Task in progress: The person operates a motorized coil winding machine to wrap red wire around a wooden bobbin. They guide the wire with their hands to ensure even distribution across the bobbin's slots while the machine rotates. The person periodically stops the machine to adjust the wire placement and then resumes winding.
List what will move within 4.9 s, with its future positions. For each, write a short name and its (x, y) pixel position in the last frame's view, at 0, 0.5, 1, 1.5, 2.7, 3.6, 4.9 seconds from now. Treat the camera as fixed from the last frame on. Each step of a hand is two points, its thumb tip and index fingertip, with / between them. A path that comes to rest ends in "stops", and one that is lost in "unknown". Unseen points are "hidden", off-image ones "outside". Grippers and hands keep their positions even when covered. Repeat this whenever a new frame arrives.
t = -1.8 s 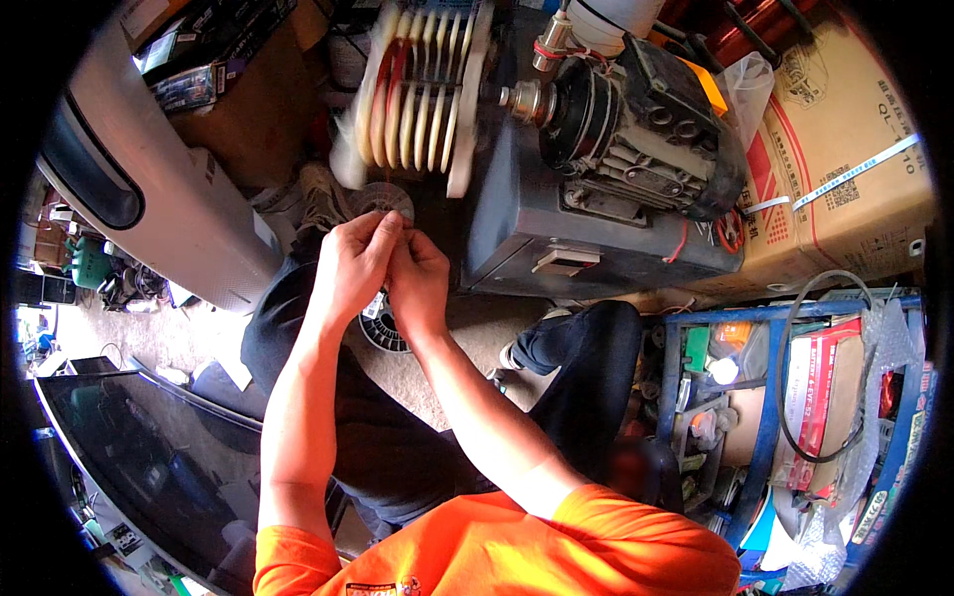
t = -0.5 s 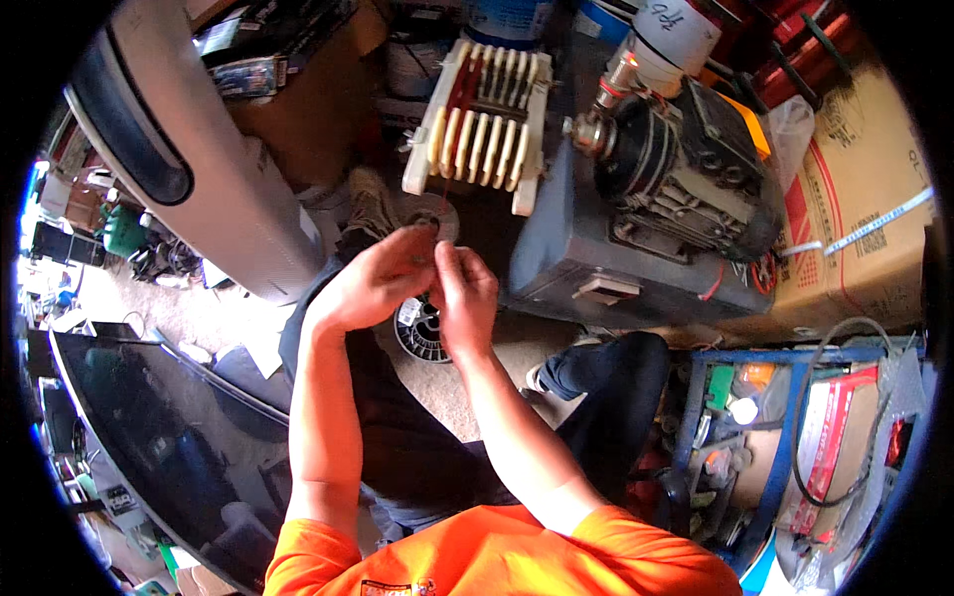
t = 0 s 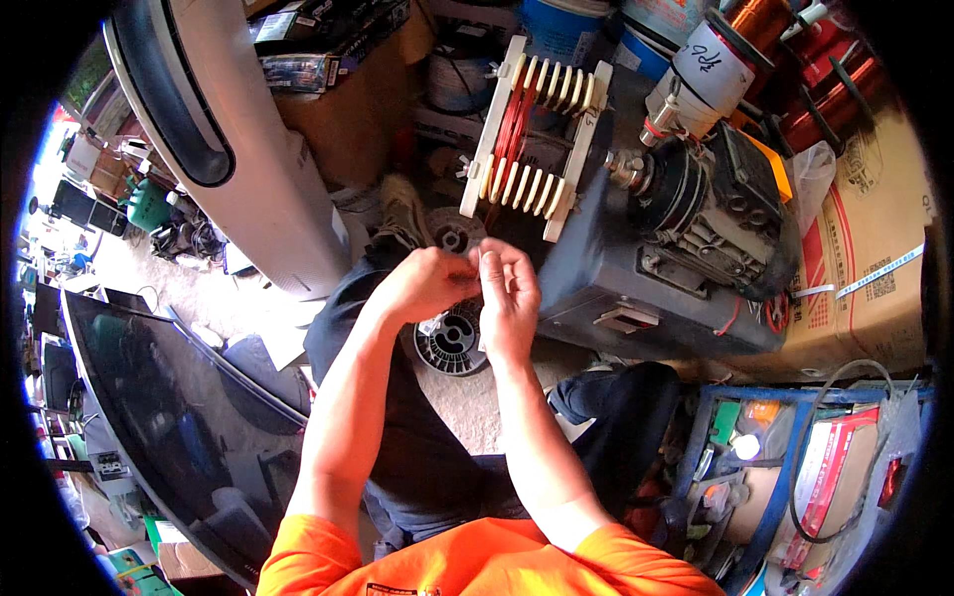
slotted cream coil winding bobbin: (537, 139) (540, 124) (539, 126) (538, 129) (547, 120) (529, 138) (535, 144)
thin red copper wire: (486, 223) (470, 262) (496, 235) (491, 246) (499, 227) (511, 226) (509, 216)
thin white insulating sleeve: hidden (495, 193) (504, 207) (496, 216) (507, 184) (509, 209) hidden
left hand: (478, 288)/(474, 282) (499, 220)/(502, 210) (502, 235)/(501, 225) (480, 214)/(467, 192) (477, 117)/(492, 132) (495, 209)/(479, 151) (493, 85)/(500, 92)
right hand: (491, 256)/(488, 246) (460, 307)/(448, 309) (486, 264)/(489, 246) (492, 254)/(488, 257) (500, 234)/(496, 237) (514, 231)/(508, 235) (502, 243)/(497, 248)

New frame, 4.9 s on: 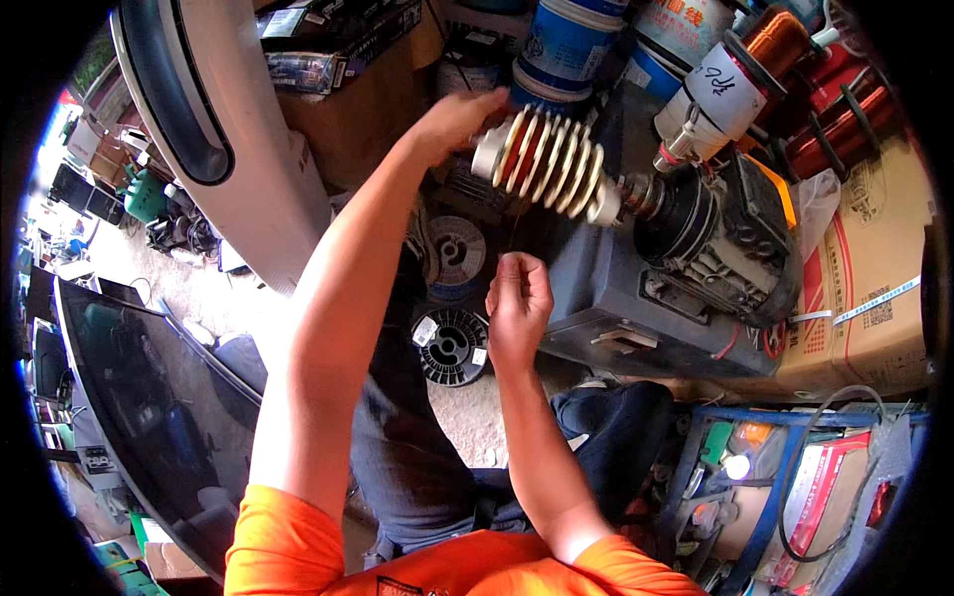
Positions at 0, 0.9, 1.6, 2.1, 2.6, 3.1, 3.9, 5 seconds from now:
left hand: (506, 96)/(511, 103) (505, 259)/(501, 254) (507, 264)/(502, 267) (505, 265)/(500, 269) (503, 266)/(497, 268) (505, 265)/(498, 268) (505, 269)/(496, 272) (503, 271)/(496, 275)

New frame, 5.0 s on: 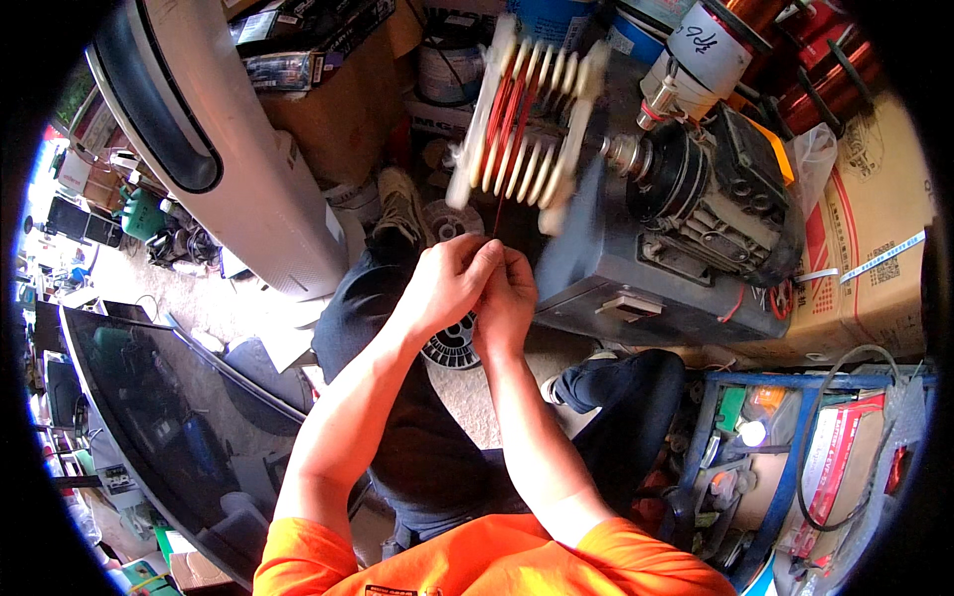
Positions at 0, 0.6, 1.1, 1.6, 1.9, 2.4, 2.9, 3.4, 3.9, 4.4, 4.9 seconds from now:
thin red copper wire: (498, 216) (498, 217) (498, 215) (490, 214) (492, 213) (493, 215) (488, 211) (485, 208) (487, 211) (484, 201) (488, 196)

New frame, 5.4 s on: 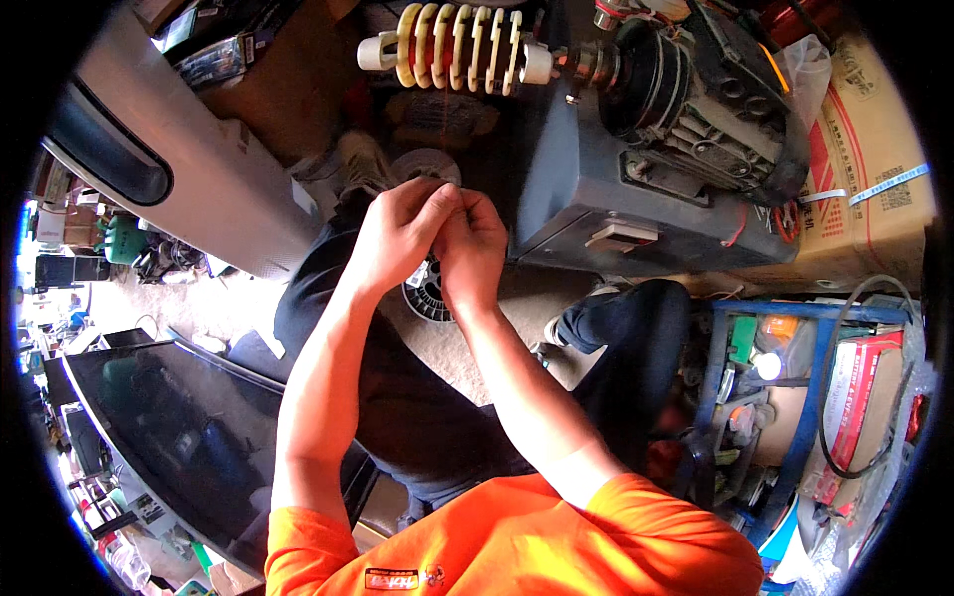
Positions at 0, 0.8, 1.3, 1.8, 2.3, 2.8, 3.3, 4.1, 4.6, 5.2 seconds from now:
slotted cream coil winding bobbin: (456, 49) (470, 25) (480, 39) (438, 85) (449, 49) (468, 49) (459, 48) stops
thin red copper wire: (444, 142) (451, 150) (461, 158) (430, 155) (433, 164) (450, 172) (460, 176) (454, 183) (463, 149) (461, 167)
left hand: (453, 193)/(450, 202) (412, 13)/outside outside (409, 13)/outside (403, 24)/outside (389, 120)/(416, 128) (406, 162)/(421, 149) (405, 165)/(415, 152) (463, 204)/(481, 217) (461, 203)/(482, 217)
right hand: (450, 197)/(437, 201) (447, 208)/(442, 213) (460, 192)/(454, 203) (435, 195)/(427, 204) (444, 213)/(436, 217) (449, 225)/(444, 232) (457, 226)/(453, 234) (456, 232)/(452, 240) (465, 226)/(452, 226) (462, 223)/(452, 217)

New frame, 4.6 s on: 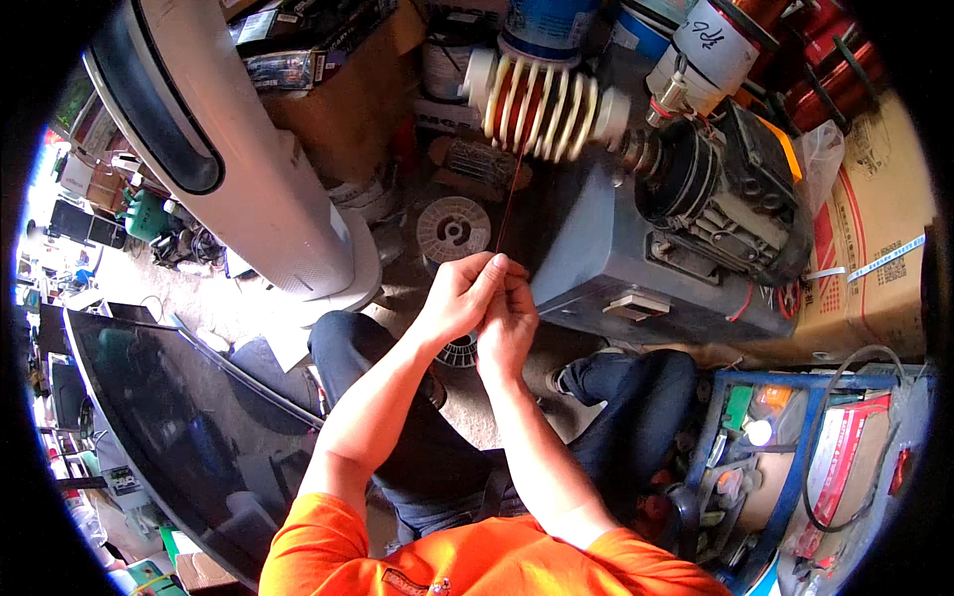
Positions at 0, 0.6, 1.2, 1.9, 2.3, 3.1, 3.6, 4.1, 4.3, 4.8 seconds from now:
thin red copper wire: (508, 209) (505, 226) (499, 222) (488, 201) (489, 205) (493, 209) (487, 194) (504, 219) (501, 223) (507, 231)
left hand: (503, 260)/(516, 274) (502, 259)/(517, 274) (498, 257)/(514, 274) (491, 258)/(508, 274) (492, 257)/(508, 272) (493, 257)/(509, 273) (490, 256)/(505, 271) (502, 266)/(513, 279) (490, 315)/(508, 283) (484, 335)/(480, 336)
right hand: (500, 280)/(488, 278) (498, 277)/(489, 270) (491, 276)/(481, 272) (483, 276)/(472, 274) (484, 276)/(474, 273) (485, 276)/(474, 269) (483, 277)/(472, 272) (490, 292)/(483, 284) (491, 288)/(483, 279) (481, 287)/(492, 253)

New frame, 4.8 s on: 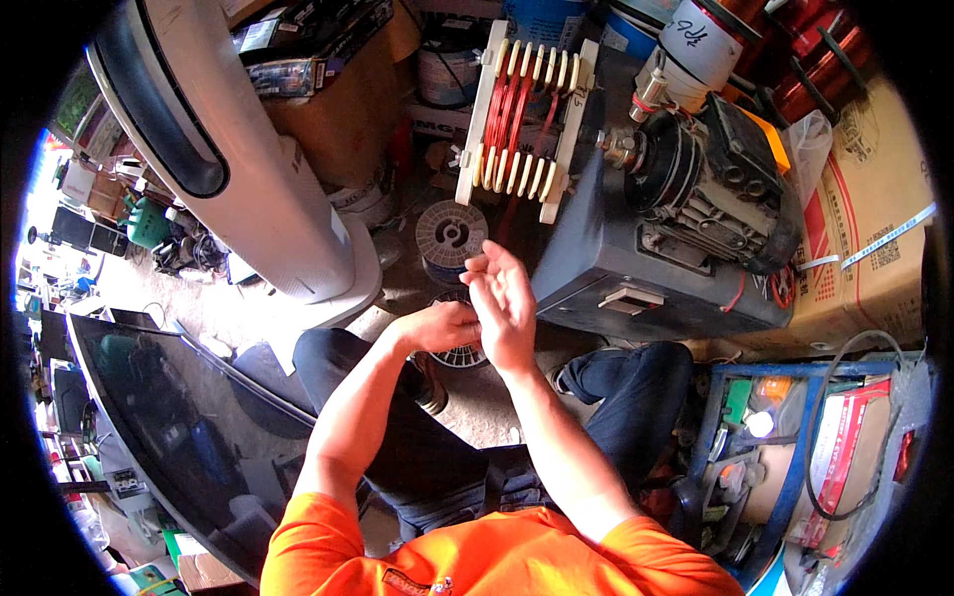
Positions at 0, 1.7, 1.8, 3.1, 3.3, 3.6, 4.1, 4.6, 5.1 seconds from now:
thin red copper wire: (504, 231) (502, 284) (500, 284) (499, 212) (492, 203) (511, 216) (521, 191) (557, 183) (564, 178)
thin white insulating sleeve: hidden (508, 235) (508, 235) (500, 178) (494, 176) (510, 189) (518, 162) (545, 137) (539, 112)
left hand: (482, 332)/(479, 334) (468, 209)/(454, 169) (471, 231)/(460, 195) (504, 184)/(511, 198) (493, 179)/(500, 188) (483, 178)/(491, 193) (472, 145)/(450, 145) (489, 81)/(504, 56) (477, 111)/(521, 96)
right hand: (478, 283)/(488, 250) (494, 296)/(488, 281) (490, 297)/(484, 285) (490, 233)/(492, 204) (495, 216)/(487, 223) (507, 221)/(500, 223) (522, 202)/(512, 203) (566, 203)/(549, 193) (579, 216)/(565, 212)

